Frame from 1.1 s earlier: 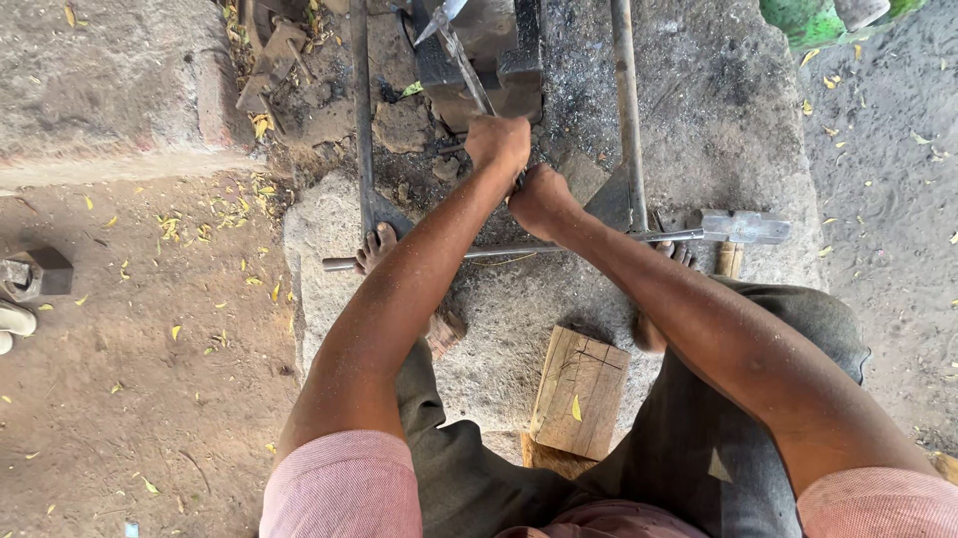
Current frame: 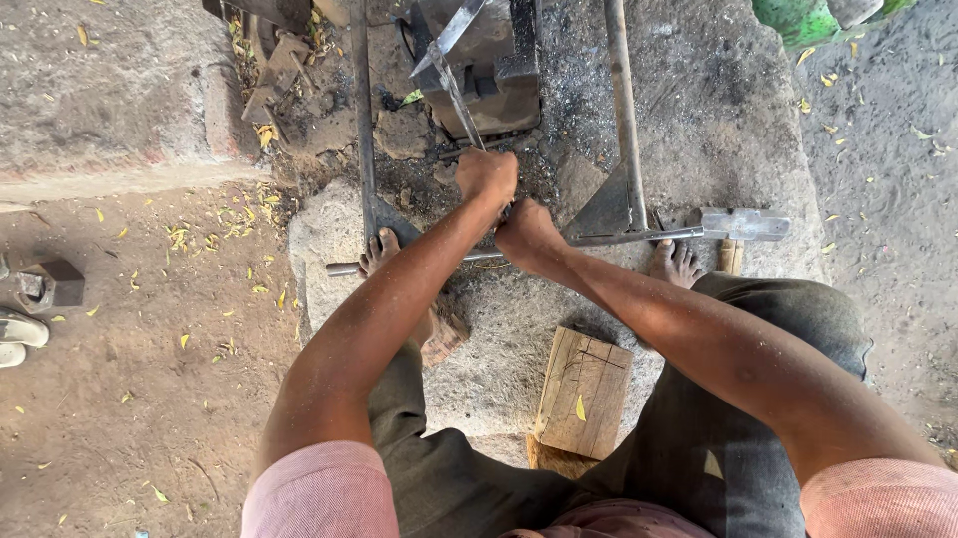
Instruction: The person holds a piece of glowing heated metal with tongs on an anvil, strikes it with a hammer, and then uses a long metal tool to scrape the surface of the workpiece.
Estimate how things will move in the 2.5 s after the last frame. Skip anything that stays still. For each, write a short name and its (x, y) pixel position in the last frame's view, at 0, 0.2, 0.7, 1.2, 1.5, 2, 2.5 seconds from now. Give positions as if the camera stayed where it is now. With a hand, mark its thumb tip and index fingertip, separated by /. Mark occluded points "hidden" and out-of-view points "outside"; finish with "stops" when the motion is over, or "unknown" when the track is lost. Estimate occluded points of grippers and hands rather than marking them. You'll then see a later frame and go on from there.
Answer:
long metal tongs: (463, 114) (455, 117) (450, 123) (455, 100) (459, 88) (460, 72) (457, 77)
flat pointed metal blade: (454, 30) (452, 33) (440, 39) (430, 27) (429, 20) (419, 16) (421, 15)
left hand: (502, 161)/(497, 171) (494, 174)/(492, 182) (487, 172)/(481, 179) (493, 146)/(487, 155) (497, 130)/(490, 142) (499, 99)/(487, 114) (502, 107)/(490, 122)
right hand: (506, 229)/(510, 236) (496, 242)/(496, 247) (488, 239)/(490, 244) (497, 213)/(507, 213) (506, 196)/(514, 196) (522, 180)/(522, 178) (548, 200)/(540, 188)

